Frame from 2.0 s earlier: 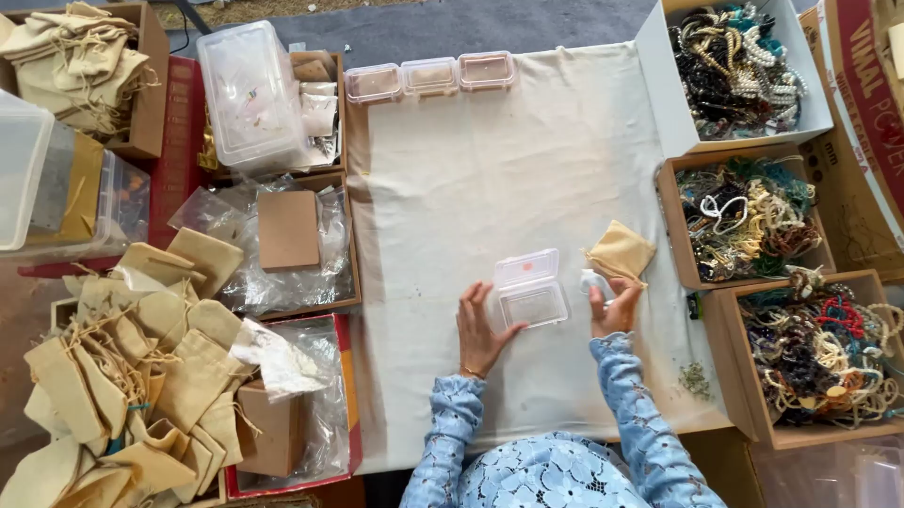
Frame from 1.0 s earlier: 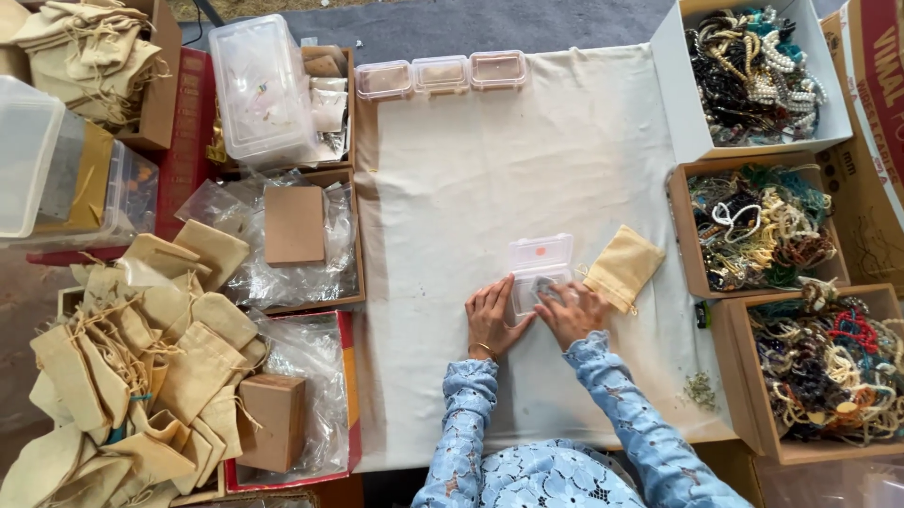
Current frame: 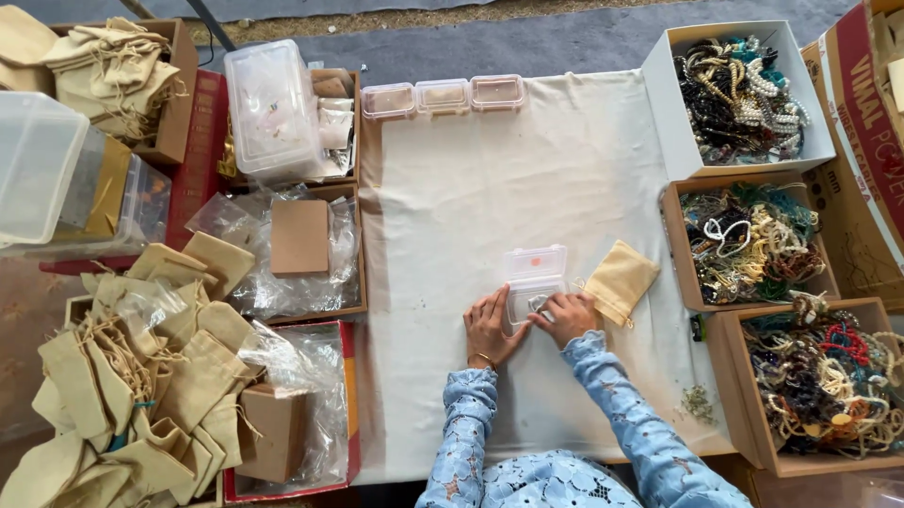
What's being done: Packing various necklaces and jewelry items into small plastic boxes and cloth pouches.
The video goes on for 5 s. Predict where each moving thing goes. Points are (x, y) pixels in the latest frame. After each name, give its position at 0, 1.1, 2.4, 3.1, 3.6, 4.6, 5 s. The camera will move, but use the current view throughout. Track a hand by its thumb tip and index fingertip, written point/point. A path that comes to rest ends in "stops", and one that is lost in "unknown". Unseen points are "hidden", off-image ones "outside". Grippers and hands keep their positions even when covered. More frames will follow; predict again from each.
beige drawstring cloth pouch: (620, 281) (620, 281) (620, 281) (620, 281) (624, 279) (551, 314) (547, 319)
white wiping cloth: (538, 303) (521, 308) (534, 296) (655, 324) (680, 341) stops
left hand: (526, 323)/(504, 282) (520, 324)/(506, 283) (527, 327)/(505, 284) (530, 327)/(509, 286) (530, 328)/(506, 288) (549, 317)/(539, 300) (536, 311)/(534, 302)
right hand: (527, 320)/(543, 309) (501, 328)/(520, 310) (516, 337)/(531, 294) (629, 314)/(657, 316) (625, 302)/(617, 282) (559, 295)/(553, 280) (551, 319)/(551, 289)

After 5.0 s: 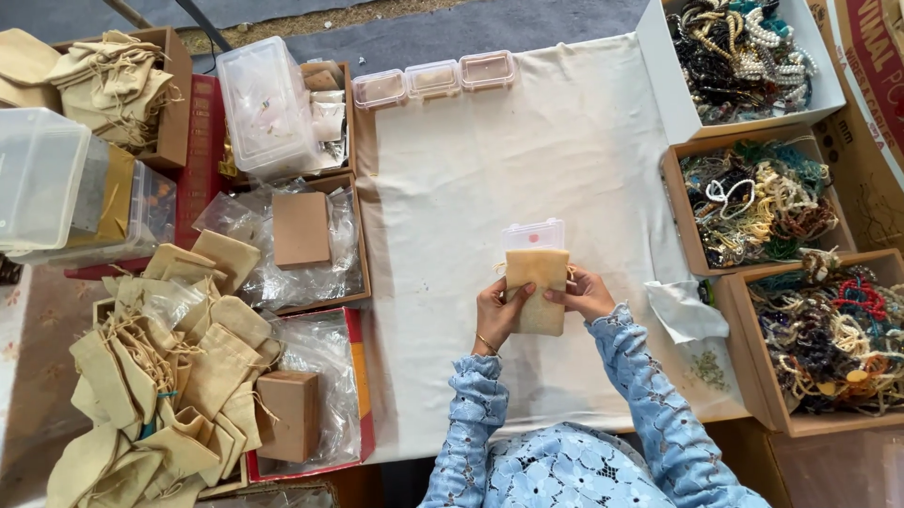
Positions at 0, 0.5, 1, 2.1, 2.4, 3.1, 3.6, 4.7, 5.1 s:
beige drawstring cloth pouch: (537, 291) (541, 304) (535, 299) (530, 267) (533, 269) (535, 276) (535, 278) (539, 270) (536, 270)
left hand: (531, 287)/(530, 278) (506, 294)/(525, 283) (527, 299)/(527, 296) (523, 272)/(512, 255) (528, 270)/(518, 256) (524, 280)/(521, 263) (522, 276)/(521, 264) (534, 295)/(542, 271) (549, 303)/(547, 271)
right hand: (548, 294)/(548, 266) (559, 297)/(551, 291) (571, 280)/(558, 270) (545, 267)/(543, 248) (544, 267)/(541, 253) (541, 269)/(540, 262) (545, 266)/(549, 258) (558, 267)/(560, 261) (562, 270)/(566, 262)

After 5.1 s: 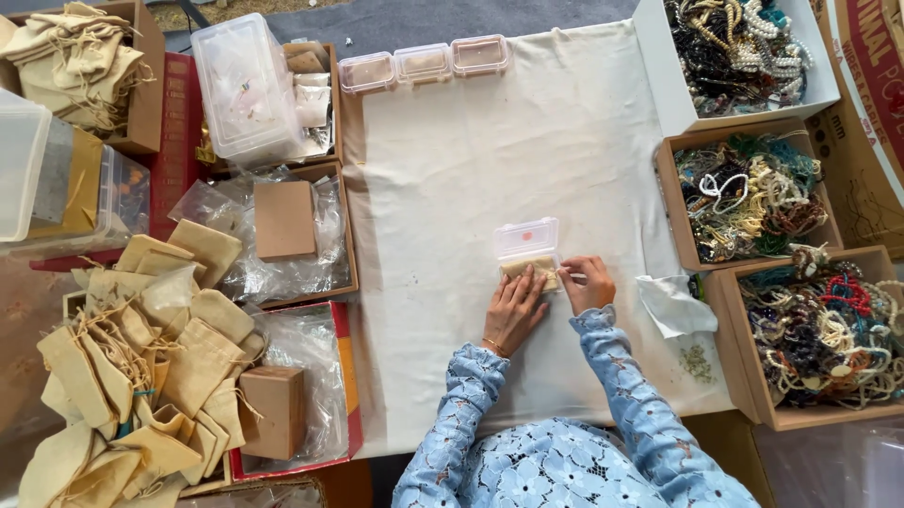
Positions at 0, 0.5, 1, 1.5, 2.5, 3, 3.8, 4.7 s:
small clear plastic box with red dot: (528, 253) (528, 253) (528, 253) (528, 253) (528, 253) (528, 253) (539, 270) (536, 278)
left hand: (545, 305)/(544, 273) (543, 304)/(543, 274) (542, 303)/(542, 274) (533, 300)/(536, 273) (509, 285)/(503, 276) (523, 283)/(512, 279) (526, 285)/(514, 279) (516, 289)/(497, 272)
right hand: (559, 271)/(563, 263) (558, 280)/(560, 264) (554, 284)/(560, 271) (550, 285)/(544, 273) (540, 291)/(533, 283) (534, 291)/(533, 283) (562, 257)/(561, 242) (556, 282)/(562, 265)

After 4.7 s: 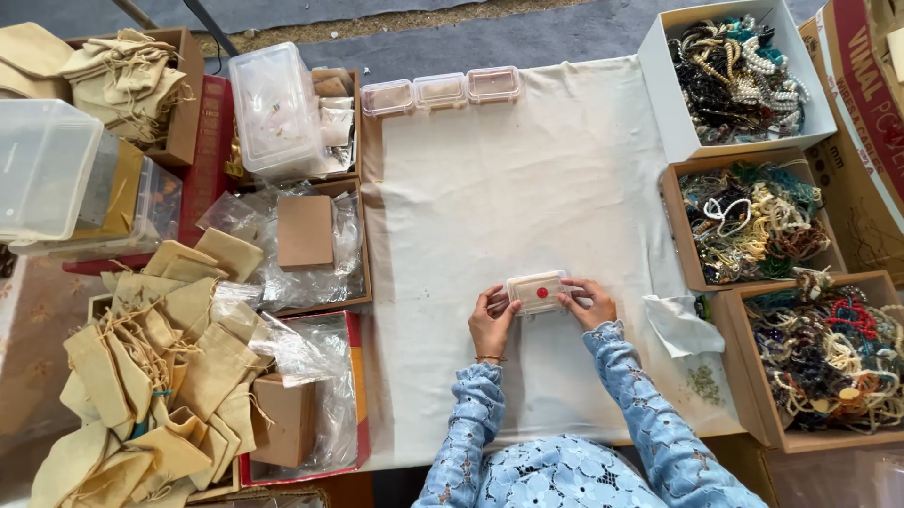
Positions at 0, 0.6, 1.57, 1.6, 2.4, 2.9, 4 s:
white wiping cloth: (682, 326) (682, 326) (606, 296) (586, 290) (532, 284) (562, 279) (556, 269)
left hand: (519, 301)/(501, 285) (520, 303)/(513, 279) (530, 318)/(509, 276) stops
right hand: (558, 296)/(563, 280) (558, 299)/(555, 281) (618, 298)/(613, 275) (605, 297)/(597, 273) (539, 308)/(532, 289) (559, 295)/(558, 280) (554, 290)/(547, 269)

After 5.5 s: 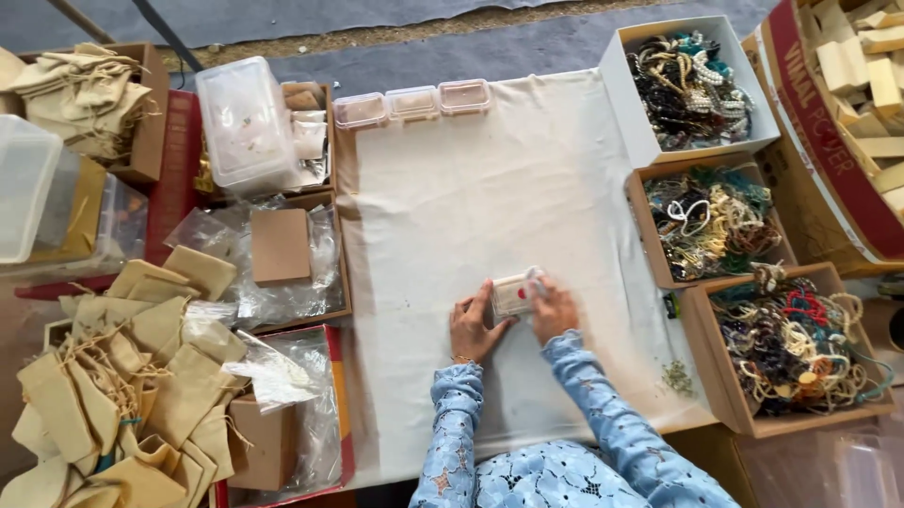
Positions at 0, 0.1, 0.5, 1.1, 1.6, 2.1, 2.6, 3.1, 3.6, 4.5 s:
white wiping cloth: (535, 282) (533, 275) (525, 284) (548, 291) (546, 278) (549, 295) (527, 281) (517, 305) (537, 282) (564, 288)
right hand: (537, 302)/(530, 279) (530, 299)/(527, 276) (537, 314)/(521, 285) (557, 318)/(540, 291) (549, 303)/(535, 274) (553, 324)/(532, 291) (518, 310)/(509, 277) (511, 327)/(496, 300) (536, 311)/(522, 281) (584, 324)/(568, 292)

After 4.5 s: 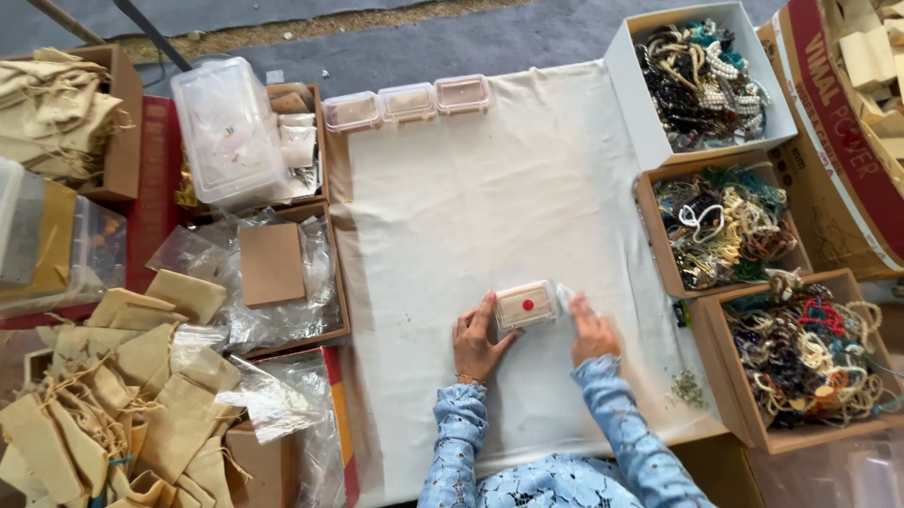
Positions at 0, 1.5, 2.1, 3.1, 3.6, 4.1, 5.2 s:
small clear plastic box with red dot: (525, 305) (528, 314) (541, 311) (551, 208) (536, 145) (515, 94) (515, 96)
white wiping cloth: (566, 298) (587, 335) stops
left hand: (519, 337)/(490, 293) outside outside (549, 304)/(560, 307) (476, 290)/(448, 263) (470, 288)/(445, 260) (470, 293)/(448, 269)
right hand: (587, 331)/(571, 299) (526, 350)/(542, 309) (522, 341)/(525, 313) (539, 240)/(544, 215) (527, 182)/(530, 157) (508, 132)/(510, 109) (566, 317)/(561, 299)

